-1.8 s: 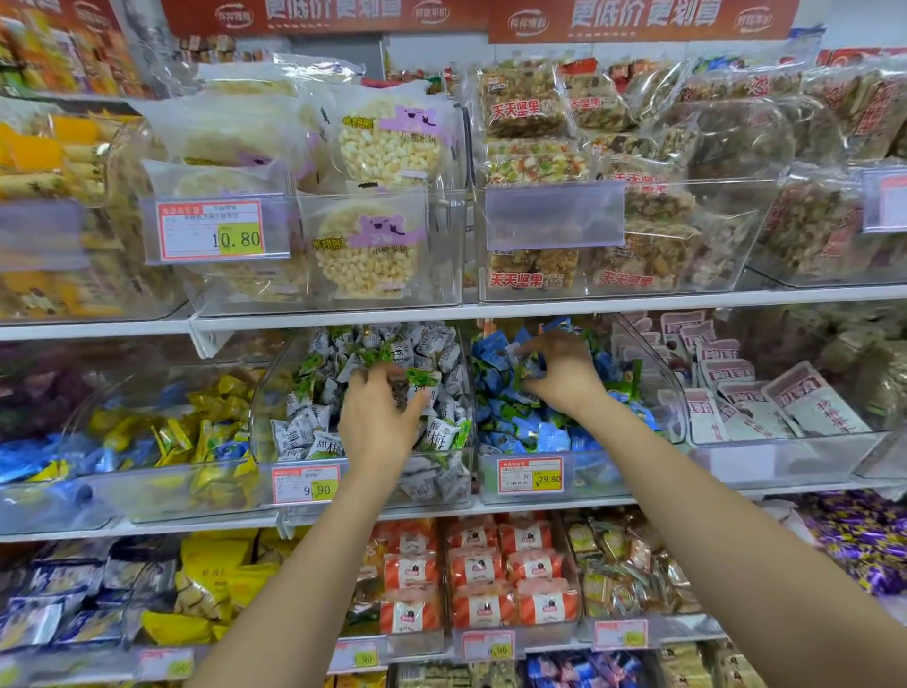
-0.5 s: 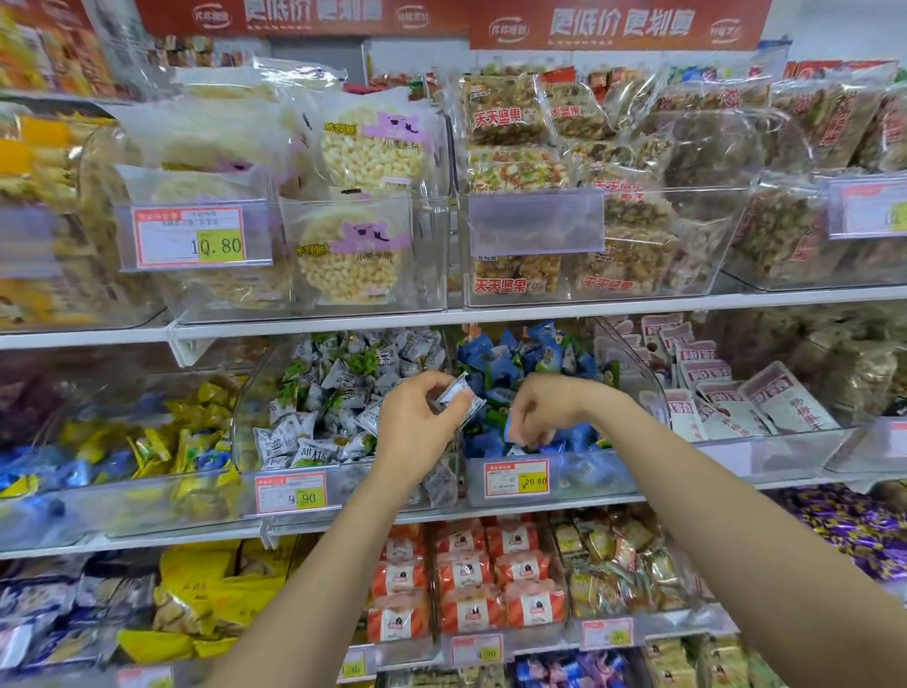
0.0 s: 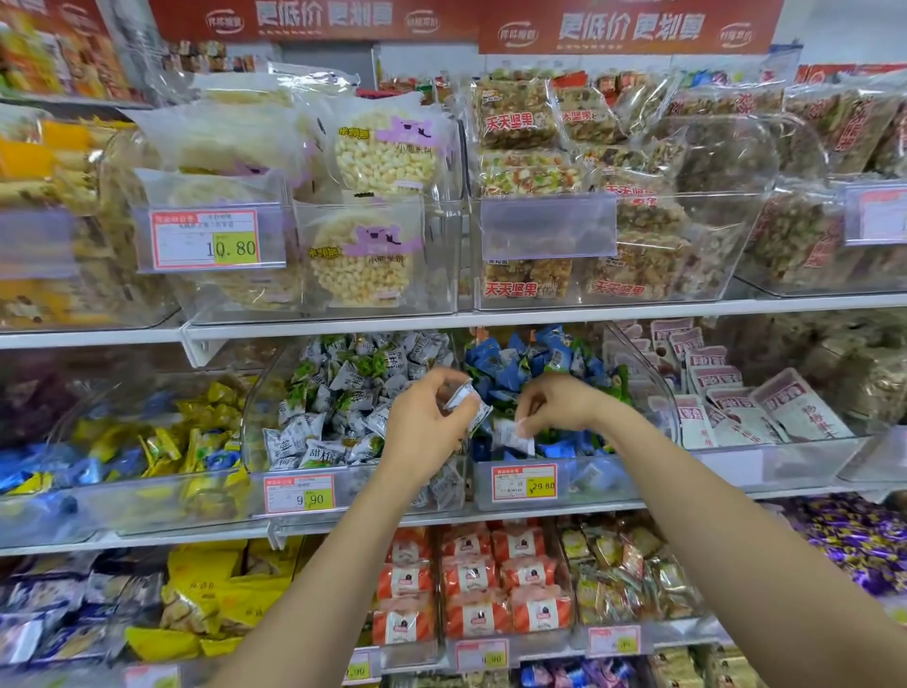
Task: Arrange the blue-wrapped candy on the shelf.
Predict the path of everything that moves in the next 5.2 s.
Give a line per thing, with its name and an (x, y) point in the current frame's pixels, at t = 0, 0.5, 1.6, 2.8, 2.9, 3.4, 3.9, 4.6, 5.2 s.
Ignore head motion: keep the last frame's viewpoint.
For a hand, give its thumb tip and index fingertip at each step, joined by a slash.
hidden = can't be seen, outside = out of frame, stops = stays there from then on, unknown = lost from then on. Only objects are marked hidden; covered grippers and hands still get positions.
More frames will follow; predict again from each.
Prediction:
white and green wrapped candy: (465, 403) (469, 379) (447, 398) (445, 401) (445, 402) (474, 396) hidden hidden hidden
white and green wrapped candy: (513, 437) (499, 396) (477, 413) (475, 418) (475, 419) (489, 398) hidden hidden hidden
white and green wrapped candy: hidden hidden hidden hidden hidden hidden hidden (523, 394) (468, 373)
left hand: (476, 390)/(473, 379) (508, 374)/(490, 366) (479, 392)/(472, 381) (476, 397)/(468, 388) (476, 399)/(470, 388) (523, 387)/(501, 377) (413, 395)/(393, 371) (529, 400)/(516, 373) (478, 373)/(468, 355)
right hand: (515, 432)/(518, 425) (511, 380)/(507, 377) (527, 430)/(524, 421) (523, 450)/(524, 448) (524, 443)/(523, 446) (511, 381)/(510, 386) (556, 405)/(561, 381) (525, 387)/(522, 392) (541, 386)/(539, 389)

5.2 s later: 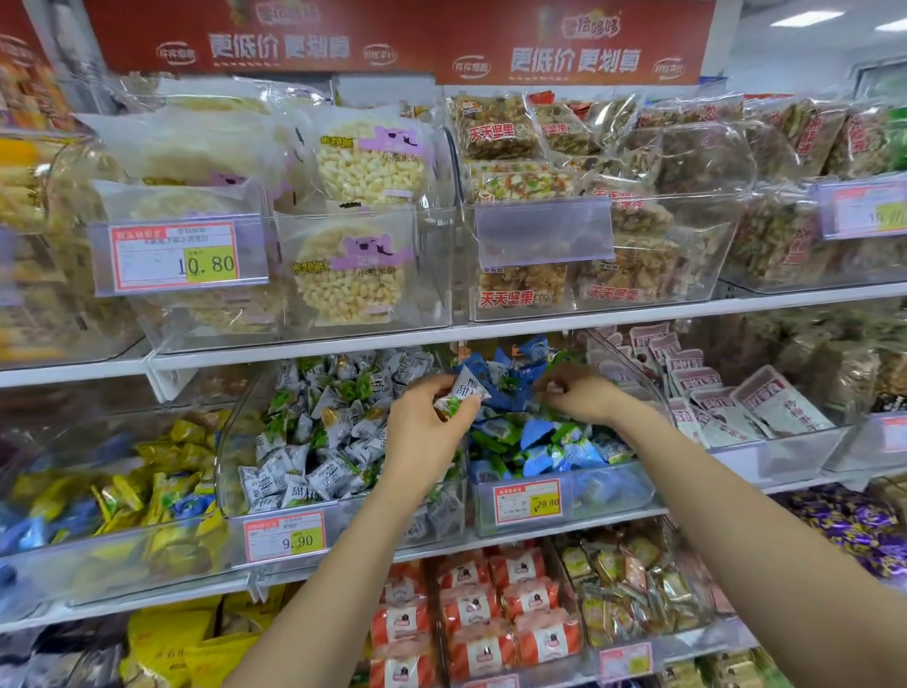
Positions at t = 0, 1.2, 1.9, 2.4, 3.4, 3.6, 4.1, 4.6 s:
white and green wrapped candy: (462, 390) (506, 393) (467, 392) (461, 393) hidden hidden hidden hidden
white and green wrapped candy: hidden (542, 415) (485, 385) (480, 386) hidden hidden hidden hidden
left hand: (473, 388)/(460, 371) (520, 385)/(516, 364) (509, 384)/(491, 375) (500, 384)/(484, 376) (407, 394)/(384, 364) (451, 383)/(443, 362) (478, 413)/(481, 397) (516, 395)/(495, 372)
right hand: (534, 399)/(531, 403) (541, 403)/(536, 390) (548, 407)/(544, 411) (545, 414)/(554, 415) (544, 380)/(530, 370) (520, 392)/(512, 372) (508, 409)/(505, 396) (510, 386)/(513, 388)

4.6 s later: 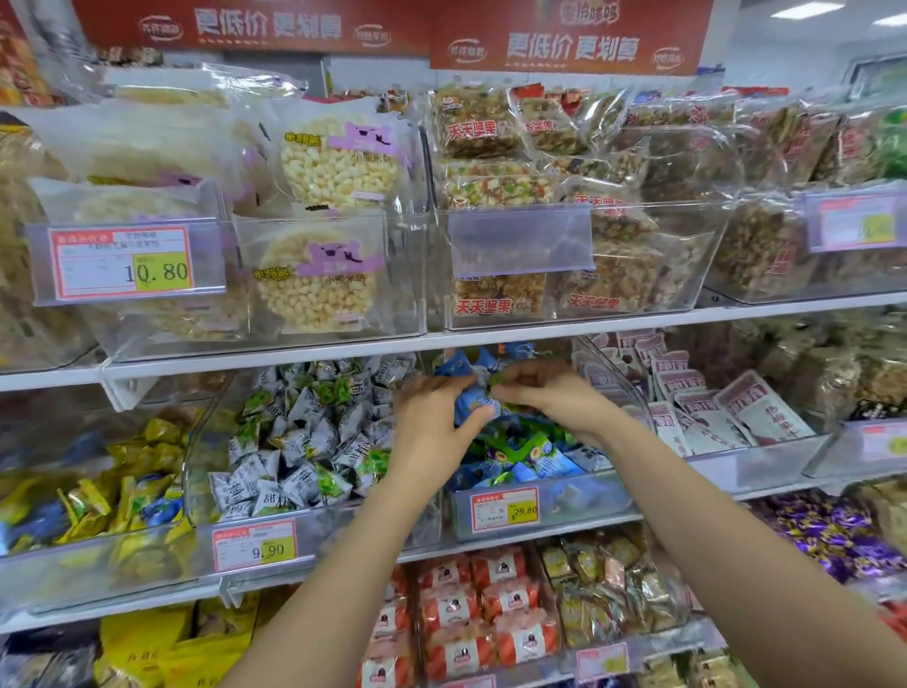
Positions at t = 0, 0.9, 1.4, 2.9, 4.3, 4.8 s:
blue wrapped candy: (475, 404) (399, 389) hidden hidden (335, 414) (335, 414)
white and green wrapped candy: hidden hidden (486, 380) (434, 365) (441, 398) (402, 389)
left hand: (495, 402)/(475, 376) (422, 377)/(406, 362) (428, 362)/(438, 355) (456, 366)/(442, 373) (440, 390)/(433, 376) (401, 395)/(389, 372)
right hand: (490, 391)/(494, 393) (473, 390)/(474, 362) (476, 390)/(488, 376) (521, 396)/(523, 401) (501, 383)/(495, 386) (519, 409)/(522, 408)

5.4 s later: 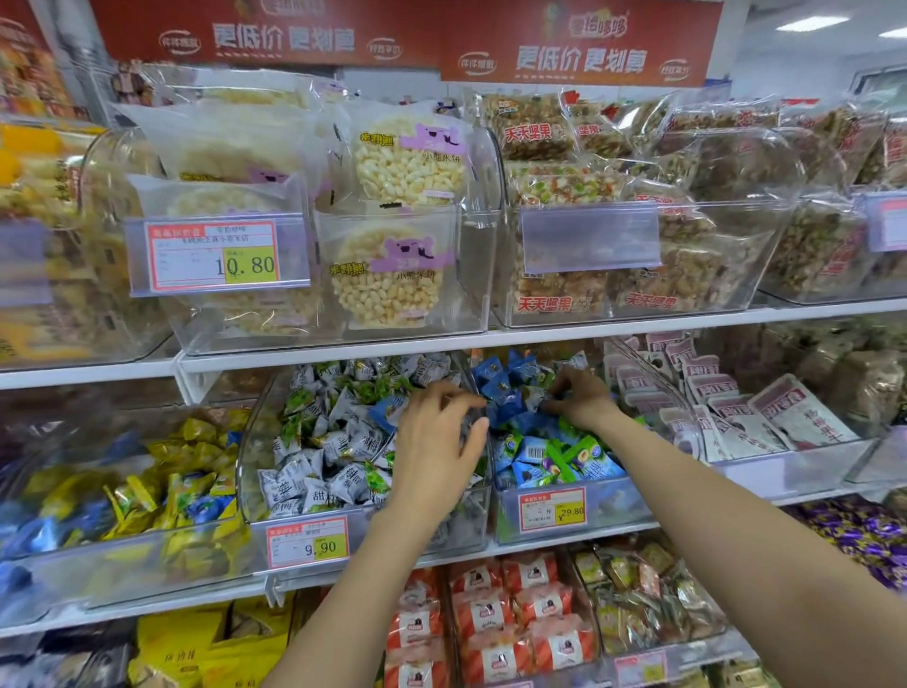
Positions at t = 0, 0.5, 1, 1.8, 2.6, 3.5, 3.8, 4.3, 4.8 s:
white and orange wrapped candy: hidden (523, 407) (489, 392) (488, 388) (466, 390) (433, 409) hidden hidden hidden
white and green wrapped candy: hidden hidden hidden hidden hidden (534, 392) (498, 404) (484, 409) hidden
left hand: (481, 416)/(478, 404) (547, 400)/(522, 378) (495, 388)/(487, 371) (489, 387)/(495, 366) (472, 375)/(447, 354) (437, 400)/(413, 379) (345, 406)/(323, 377) (386, 417)/(379, 409) (375, 395)/(369, 389)
right hand: (540, 405)/(552, 395) (539, 426)/(545, 408) (571, 378)/(553, 361) (557, 364)/(561, 379) (577, 403)/(573, 402) (543, 386)/(548, 391) (504, 392)/(510, 399) (487, 395)/(494, 401) (430, 396)/(422, 378)

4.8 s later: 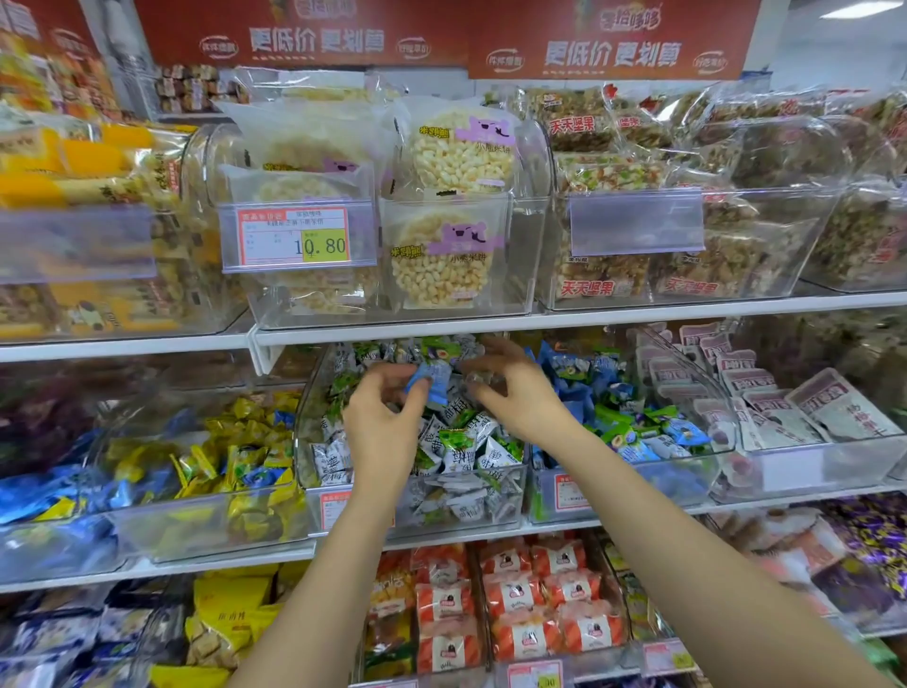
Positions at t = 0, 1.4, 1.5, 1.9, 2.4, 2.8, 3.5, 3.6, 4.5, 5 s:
white and green wrapped candy: hidden (627, 394) (605, 394) (553, 396) (558, 399) (562, 394) hidden hidden hidden hidden
white and green wrapped candy: hidden hidden hidden hidden hidden (604, 399) (485, 368) (476, 373) hidden hidden
left hand: (421, 374)/(415, 368) (609, 409)/(604, 397) (631, 395)/(610, 401) (553, 390)/(549, 377) (552, 390)/(556, 382) (579, 381)/(573, 368) (505, 358)/(470, 347) (491, 373)/(460, 359) (541, 391)/(533, 379) (536, 392)/(529, 382)
right hand: (470, 378)/(462, 362) (642, 407)/(627, 388) (623, 415)/(610, 389) (632, 395)/(631, 389) (612, 416)/(617, 396) (610, 401)/(605, 379) (617, 421)/(620, 417) (612, 398)/(610, 391) (557, 377)/(563, 390) (572, 386)/(575, 383)

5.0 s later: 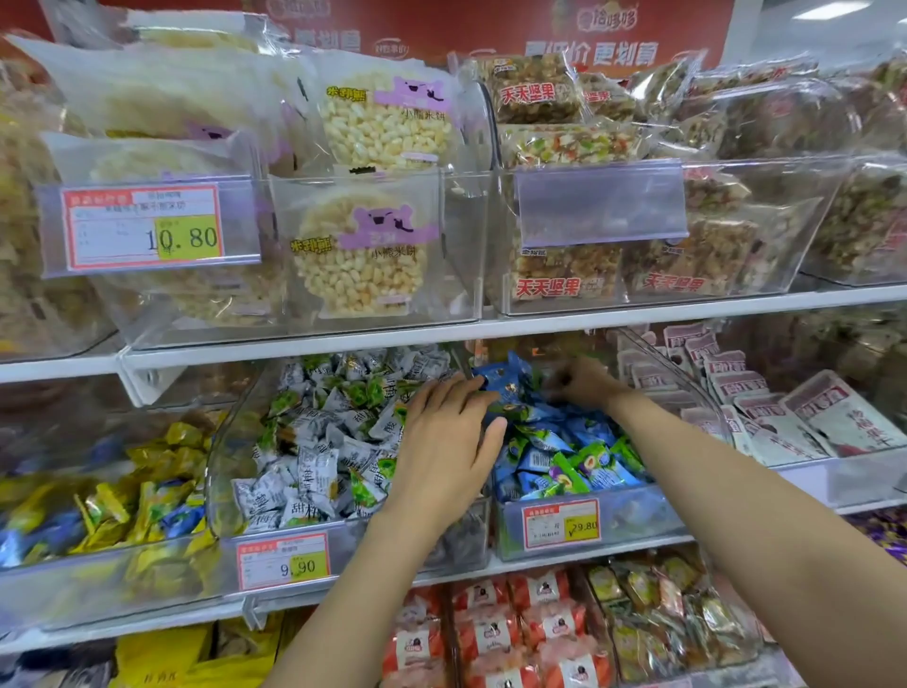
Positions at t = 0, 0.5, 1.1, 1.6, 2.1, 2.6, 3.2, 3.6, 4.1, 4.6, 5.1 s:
left hand: (499, 411)/(494, 398) (543, 389)/(520, 367) (427, 390)/(415, 369) (529, 445)/(524, 430) (664, 467)/(654, 457) (662, 475)/(655, 450) (550, 410)/(540, 394) (504, 418)/(502, 397) (514, 430)/(498, 396) (510, 432)/(494, 383) (506, 430)/(491, 386)
right hand: (548, 397)/(551, 393) (544, 389)/(543, 386) (557, 413)/(546, 403) (594, 438)/(568, 419) (662, 395)/(657, 387) (672, 415)/(658, 379) (679, 409)/(662, 388) (526, 471)/(512, 403) (552, 380)/(526, 350) (569, 391)/(557, 371) (525, 449)/(516, 408)

